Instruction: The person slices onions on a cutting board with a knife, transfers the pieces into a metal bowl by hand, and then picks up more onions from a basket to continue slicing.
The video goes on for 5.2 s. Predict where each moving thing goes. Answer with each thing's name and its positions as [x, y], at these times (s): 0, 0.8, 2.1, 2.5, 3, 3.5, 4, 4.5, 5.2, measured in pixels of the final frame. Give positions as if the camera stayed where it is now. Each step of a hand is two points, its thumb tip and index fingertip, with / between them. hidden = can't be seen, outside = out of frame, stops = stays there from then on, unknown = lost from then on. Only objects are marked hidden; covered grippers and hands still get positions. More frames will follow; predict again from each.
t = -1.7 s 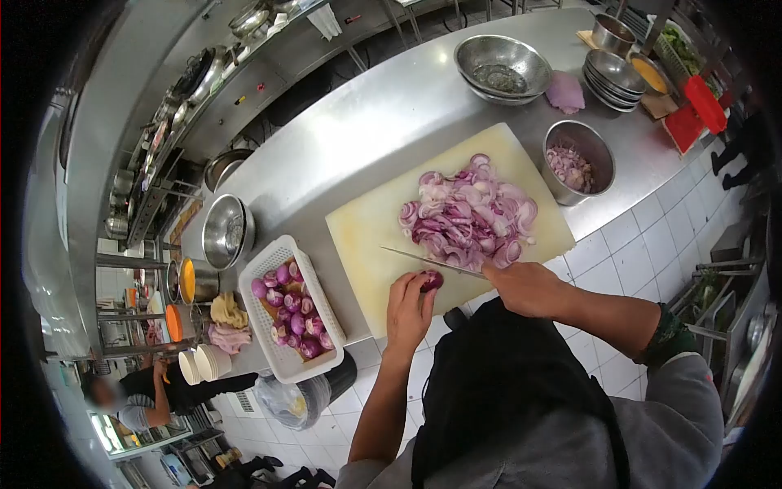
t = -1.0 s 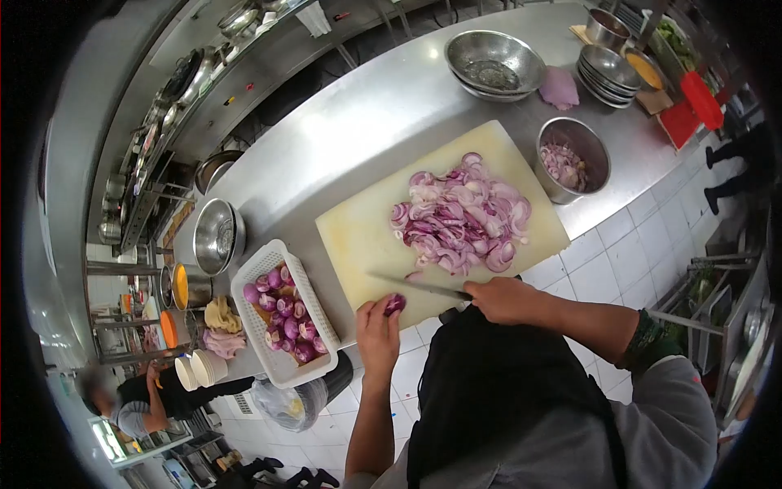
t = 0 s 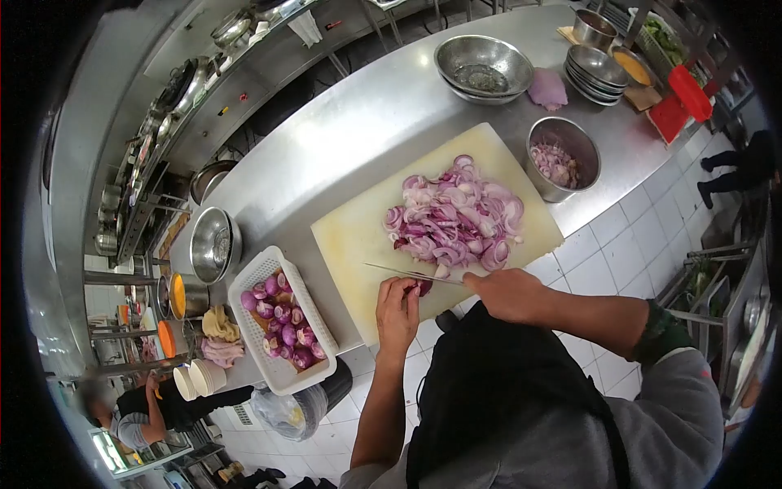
right hand: [490, 296]/[474, 281] [477, 281]/[475, 271] [485, 295]/[472, 282] [482, 293]/[468, 282] [493, 297]/[479, 283] [488, 287]/[475, 274] [493, 295]/[480, 281] [494, 302]/[480, 286] [488, 304]/[476, 291]

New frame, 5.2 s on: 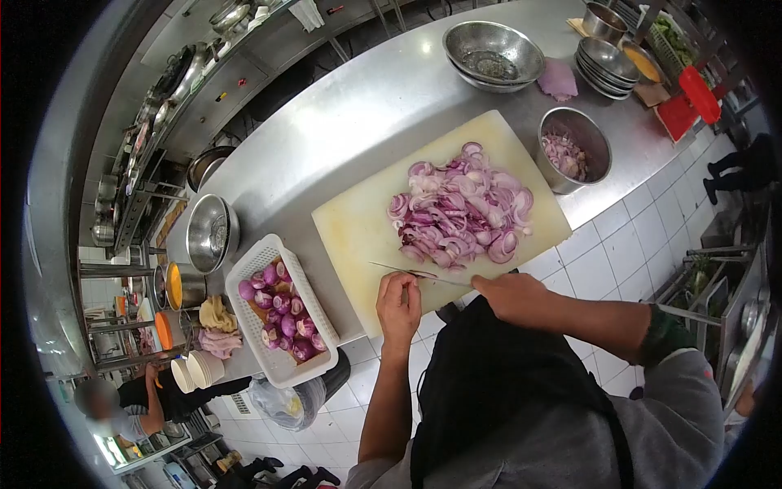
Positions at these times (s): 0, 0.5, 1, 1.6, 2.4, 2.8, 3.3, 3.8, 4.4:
kitchen knife with orange handle: [440, 280] [444, 282] [455, 243] [581, 258] [494, 288] [531, 282] [652, 204] [622, 258] [527, 262]
pile of sliced red onion: [461, 209] [461, 209] [461, 209] [465, 204] [455, 196] [475, 197] [468, 197] [468, 197] [457, 207]
left hand: [412, 281]/[411, 280] [412, 283]/[412, 279] [463, 269]/[456, 248] [483, 258]/[438, 217] [459, 236]/[444, 220] [479, 207]/[466, 188] [582, 140]/[571, 129] [571, 100]/[569, 105] [518, 194]/[493, 169]
right hand: [496, 297]/[483, 283] [496, 301]/[485, 288] [501, 253]/[495, 232] [603, 283]/[605, 292] [505, 312]/[505, 323] [545, 302]/[541, 312] [661, 224]/[652, 230] [642, 282]/[639, 291] [535, 273]/[525, 272]

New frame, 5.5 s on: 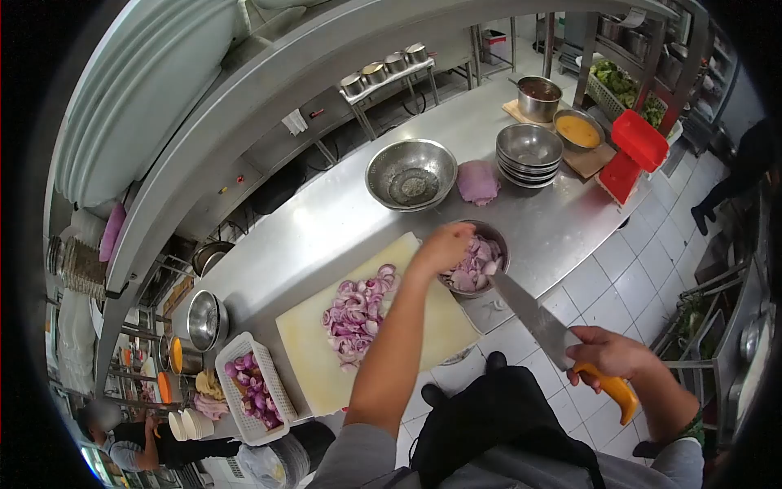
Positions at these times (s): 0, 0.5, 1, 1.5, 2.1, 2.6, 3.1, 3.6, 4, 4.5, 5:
kitchen knife with orange handle: [550, 333] [447, 296] [424, 338] [438, 323] [454, 339] [421, 385] [453, 369] [551, 329] [446, 335] [414, 374] [509, 329]
left hand: [471, 234]/[469, 232] [358, 286]/[360, 277] [500, 314]/[507, 308] [514, 297]/[512, 295] [393, 375]/[346, 348] [393, 335]/[379, 326] [419, 306]/[411, 295] [469, 236]/[465, 236] [367, 311]/[349, 299] [384, 317]/[372, 308] [484, 246]/[475, 230]
right hand: [569, 350]/[559, 351] [464, 337]/[465, 328] [454, 376]/[457, 374] [461, 361]/[463, 355] [474, 363]/[477, 360] [428, 394]/[428, 399] [464, 387]/[463, 394] [571, 356]/[566, 364] [462, 356]/[463, 362] [426, 389]/[425, 392] [525, 348]/[521, 345]

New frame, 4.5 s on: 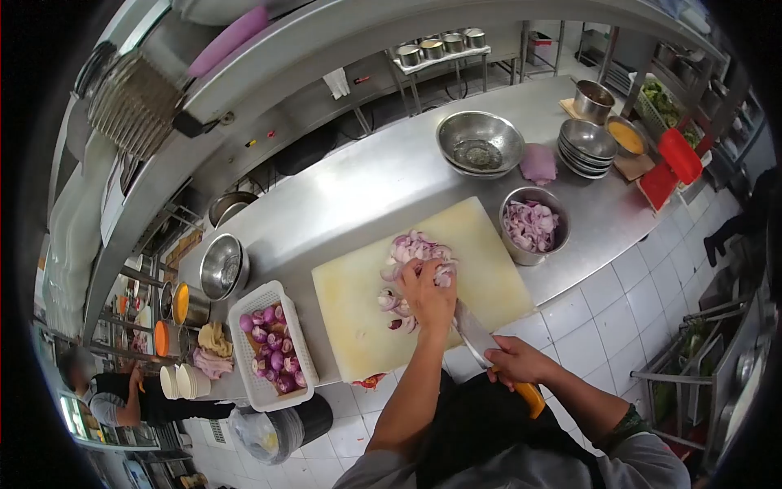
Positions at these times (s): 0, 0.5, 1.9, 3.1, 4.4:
kitchen knife with orange handle: [475, 336] [579, 294] [507, 322] [623, 290] [490, 310]
pile of sliced red onion: [418, 271] [440, 274] [417, 290] [544, 220] [535, 221]
left hand: [451, 273]/[441, 262] [550, 219]/[543, 203] [448, 316]/[414, 282] [551, 206]/[542, 191] [419, 296]/[411, 273]
right hand: [488, 352]/[483, 357] [594, 312]/[585, 311] [518, 347]/[512, 349] [637, 311]/[625, 316] [498, 334]/[496, 335]

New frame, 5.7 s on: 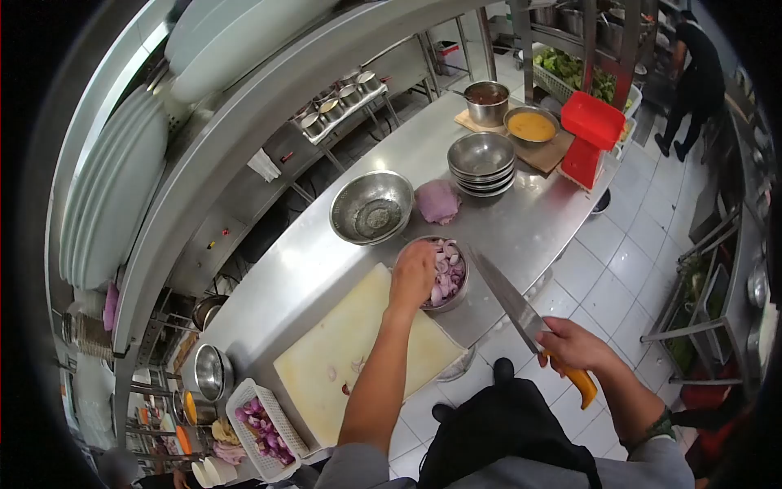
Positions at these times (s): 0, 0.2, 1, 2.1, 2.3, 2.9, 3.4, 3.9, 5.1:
kitchen knife with orange handle: [523, 314] [512, 296] [378, 350] [409, 376] [469, 336] [526, 299] [511, 307] [544, 299] [353, 393]
left hand: [435, 254]/[434, 248] [419, 261]/[421, 253] [318, 383]/[311, 372] [368, 333]/[357, 316] [412, 262]/[411, 249] [457, 263]/[457, 245] [461, 286]/[459, 258] [424, 277]/[420, 260] [242, 409]/[237, 407]
right hand: [538, 337]/[537, 345] [528, 312]/[530, 318] [408, 368]/[404, 359] [419, 390]/[429, 397] [486, 359]/[492, 371] [539, 314]/[537, 329] [528, 317]/[527, 329] [562, 319]/[565, 331] [373, 417]/[381, 420]

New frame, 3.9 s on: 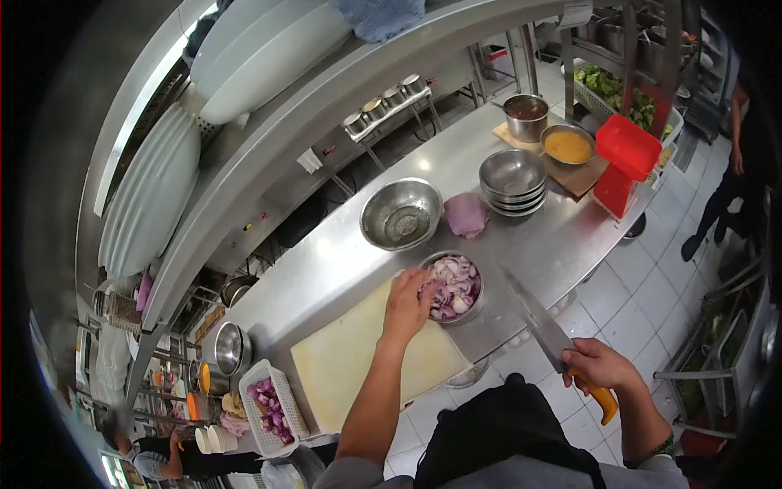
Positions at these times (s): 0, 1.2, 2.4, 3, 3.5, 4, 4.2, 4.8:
kitchen knife with orange handle: [547, 331] [356, 389] [390, 396] [395, 394] [393, 392] [382, 394] [378, 393] [387, 389]
peeled red onion: [253, 390] [254, 390] [358, 379] [365, 383] stops
red onion half: hidden hidden [366, 373] [368, 330] stops
left hand: [438, 291]/[436, 274] [254, 386]/[249, 384] [355, 383]/[352, 380] stops
right hand: [561, 353]/[563, 366] [370, 414]/[377, 417] [418, 418]/[422, 411] [427, 416]/[426, 405] [423, 413]/[421, 403] [414, 416]/[412, 405] [412, 417]/[410, 406] [413, 406]/[415, 399]

